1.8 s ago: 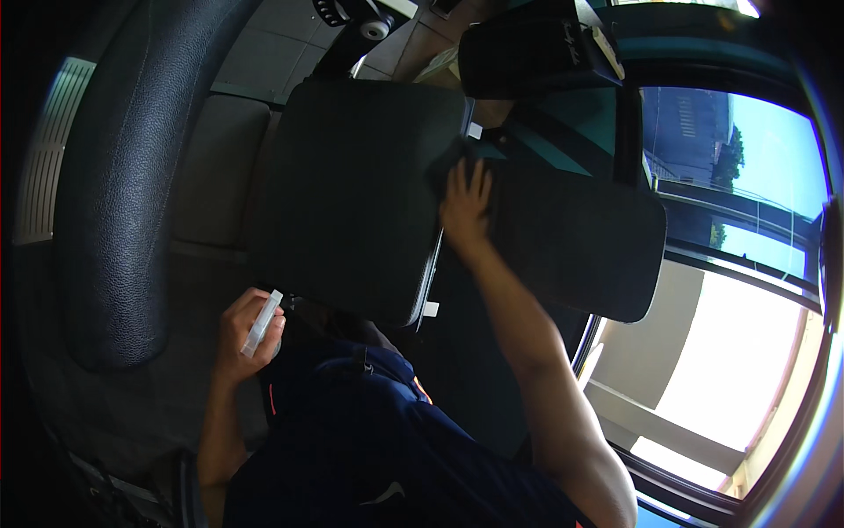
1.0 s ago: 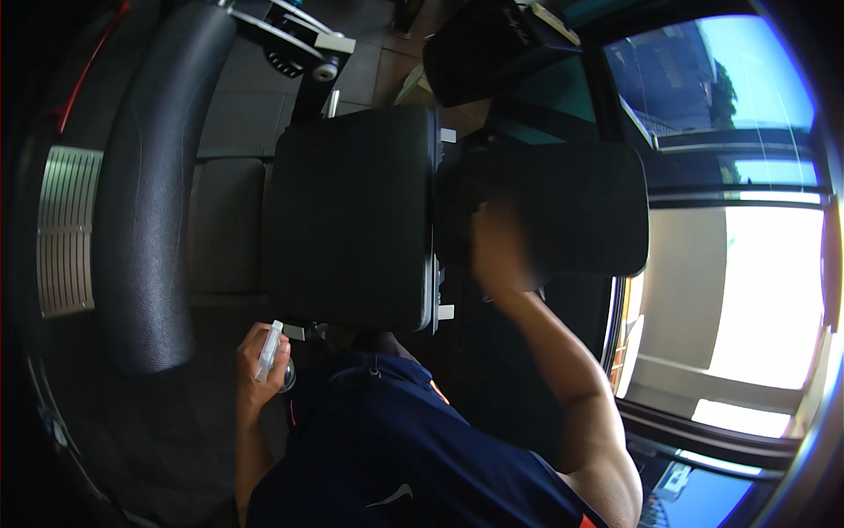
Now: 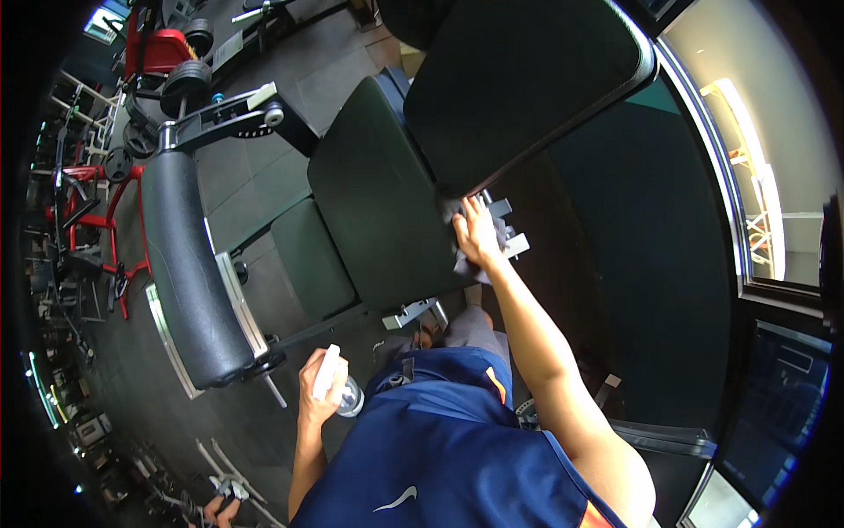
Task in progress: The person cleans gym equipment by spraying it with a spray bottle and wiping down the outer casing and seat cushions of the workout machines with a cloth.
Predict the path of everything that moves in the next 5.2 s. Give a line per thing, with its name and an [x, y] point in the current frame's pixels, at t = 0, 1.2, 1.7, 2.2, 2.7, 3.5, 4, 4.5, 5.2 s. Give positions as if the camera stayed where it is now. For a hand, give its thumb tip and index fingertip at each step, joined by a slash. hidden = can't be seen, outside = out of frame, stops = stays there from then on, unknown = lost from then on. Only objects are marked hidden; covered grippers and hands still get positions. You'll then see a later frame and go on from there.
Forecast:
clear spray bottle with white trigger: [340, 387] [392, 431] [358, 248] [368, 179] [383, 310] [354, 324] [351, 344] [365, 356] [343, 242]
dark grey cleaning cloth: [472, 235] [393, 148] [449, 209] [447, 224] [436, 220] [371, 101] [429, 227] [417, 273] [456, 221]
left hand: [346, 367]/[344, 367] [379, 416]/[380, 414] [365, 214]/[362, 214] [378, 141]/[373, 149] [391, 294]/[386, 297] [359, 314]/[356, 313] [356, 330]/[354, 330] [372, 340]/[369, 338] [341, 217]/[338, 222]
right hand: [451, 221]/[463, 195] [392, 168]/[384, 145] [438, 230]/[429, 194] [438, 260]/[430, 219] [434, 246]/[421, 206] [364, 122]/[356, 91] [425, 237]/[405, 214] [423, 292]/[402, 267] [457, 248]/[442, 208]

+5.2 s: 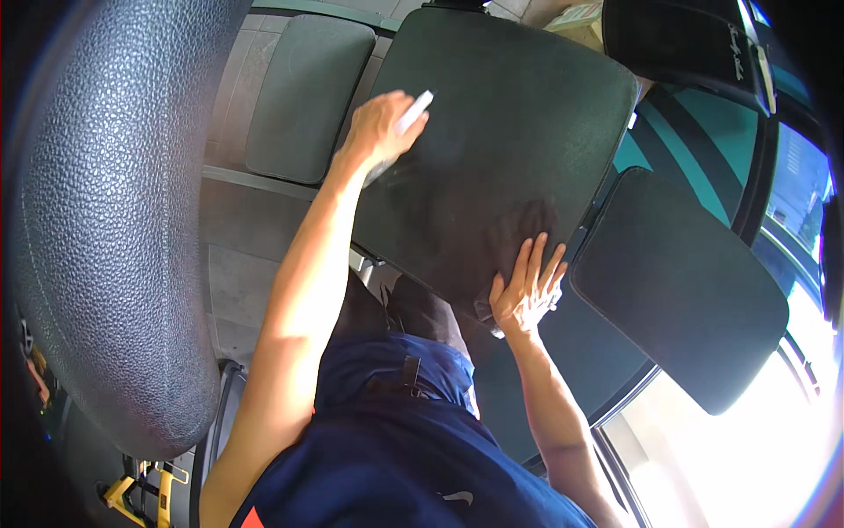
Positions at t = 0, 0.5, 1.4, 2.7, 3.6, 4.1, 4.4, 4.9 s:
clear spray bottle with white trigger: [392, 143] [366, 194] [281, 330] [281, 337] [295, 340] [304, 342] [290, 358] [280, 324]
dark grey cleaning cloth: [525, 261] [528, 261] [483, 254] [389, 79] [437, 59] [428, 42] [348, 205] [474, 267]
left hand: [421, 116]/[408, 113] [381, 176]/[367, 178] [293, 311]/[291, 302] [282, 311]/[281, 311] [299, 314]/[299, 313] [305, 325]/[305, 324] [296, 341]/[294, 338] [299, 302]/[293, 297]
right hand: [497, 276]/[527, 239] [494, 279]/[524, 240] [451, 280]/[466, 236] [374, 90]/[383, 56] [422, 67]/[426, 33] [390, 53]/[392, 33] [341, 219]/[329, 198] [450, 282]/[455, 256]

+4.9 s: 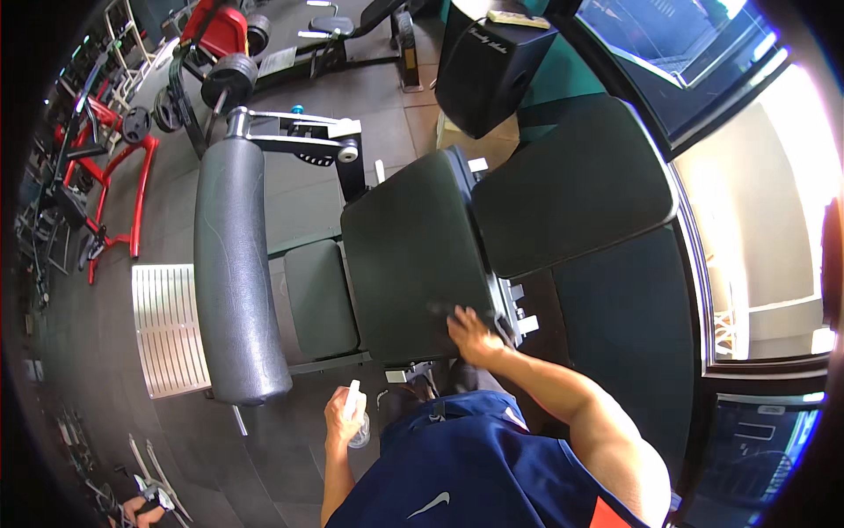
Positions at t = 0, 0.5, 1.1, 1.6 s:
clear spray bottle with white trigger: [356, 420] [406, 488] [463, 526] [493, 524]
dark grey cleaning cloth: [468, 325] [527, 299] [482, 299] [484, 296]
left hand: [362, 399]/[358, 399] [399, 465]/[396, 467] [450, 511]/[449, 512] [476, 511]/[474, 515]
right hand: [461, 345]/[451, 327] [527, 288]/[523, 271] [475, 305]/[486, 283] [479, 284]/[480, 273]

